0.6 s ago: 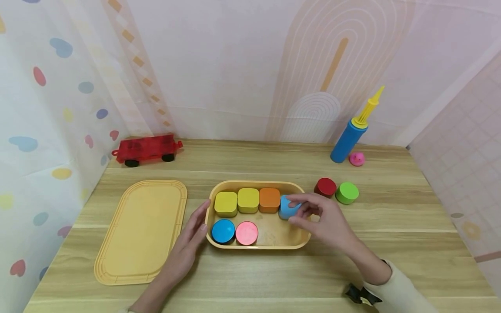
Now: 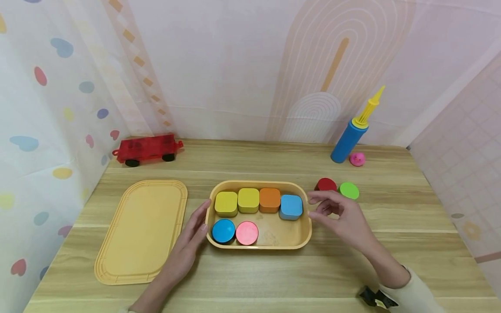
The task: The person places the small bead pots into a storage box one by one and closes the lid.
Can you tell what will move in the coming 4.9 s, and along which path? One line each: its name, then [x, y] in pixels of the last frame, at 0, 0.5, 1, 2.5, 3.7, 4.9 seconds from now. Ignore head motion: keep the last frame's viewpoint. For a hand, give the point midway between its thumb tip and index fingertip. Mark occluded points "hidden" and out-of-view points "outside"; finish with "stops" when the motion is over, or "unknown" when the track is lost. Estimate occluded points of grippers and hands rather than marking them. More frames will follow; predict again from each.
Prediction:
green round bead pot: [348, 191] [348, 191] [348, 191] [348, 193] [351, 193] [337, 197]
right hand: [297, 204] [316, 197] [336, 190] [334, 191] [337, 191] [325, 196]

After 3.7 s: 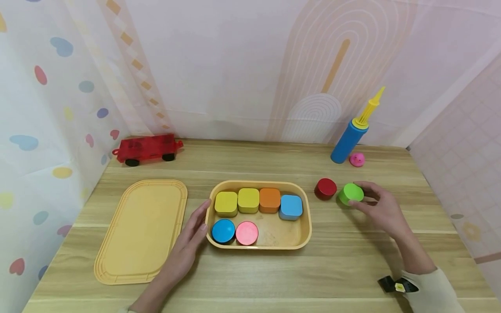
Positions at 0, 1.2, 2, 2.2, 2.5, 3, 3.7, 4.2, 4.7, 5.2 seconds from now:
green round bead pot: [351, 194] [337, 197] [305, 214] [296, 217] [286, 223] [276, 229] [270, 230] [269, 231] stops
right hand: [337, 191] [325, 196] [291, 212] [284, 216] [274, 222] [263, 227] [257, 230] [257, 233] [258, 232] [262, 230]

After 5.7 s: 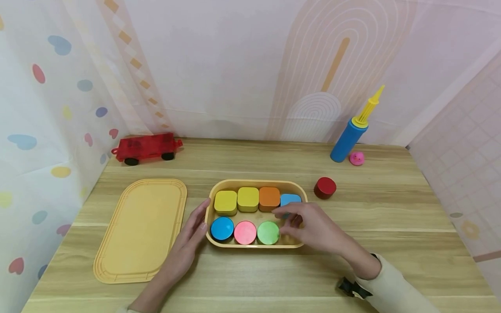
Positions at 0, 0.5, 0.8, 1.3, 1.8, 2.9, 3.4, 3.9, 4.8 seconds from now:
right hand: [265, 223] [274, 211] [283, 204] [300, 194] [317, 184] stops

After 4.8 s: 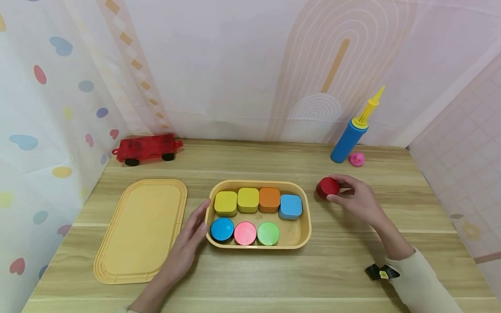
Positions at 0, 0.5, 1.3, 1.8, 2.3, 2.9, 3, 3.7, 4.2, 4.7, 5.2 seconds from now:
dark red round bead pot: [328, 188] [328, 189] [308, 203] [298, 213] [295, 219] [293, 226] [292, 227] stops
right hand: [316, 187] [316, 188] [297, 202] [287, 213] [283, 219] [279, 227] [278, 227] [277, 230] [277, 227] [288, 213] [297, 206]

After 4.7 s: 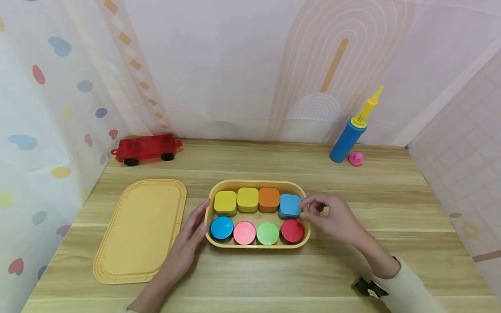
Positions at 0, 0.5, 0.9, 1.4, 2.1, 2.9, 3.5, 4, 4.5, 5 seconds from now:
right hand: [288, 213] [297, 206] [293, 204] stops

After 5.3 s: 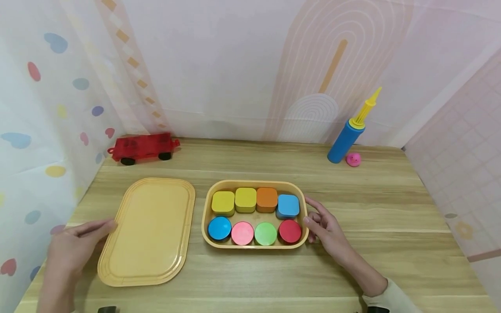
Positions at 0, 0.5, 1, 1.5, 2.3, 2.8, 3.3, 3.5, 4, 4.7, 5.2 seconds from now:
yellow storage box lid: [149, 230] [147, 219] [139, 205] [184, 216] [239, 243] [242, 247] [261, 223] [266, 208] [270, 193] [270, 191] [269, 181]
left hand: [110, 220] [103, 212] [89, 200] [139, 189] [208, 200] [215, 203] [195, 188] [192, 192] [193, 192] [200, 190] [194, 186]
right hand: [290, 207] [291, 207] [306, 196] [307, 188] [283, 188] [280, 199] [296, 190] [304, 186] [311, 185] stops

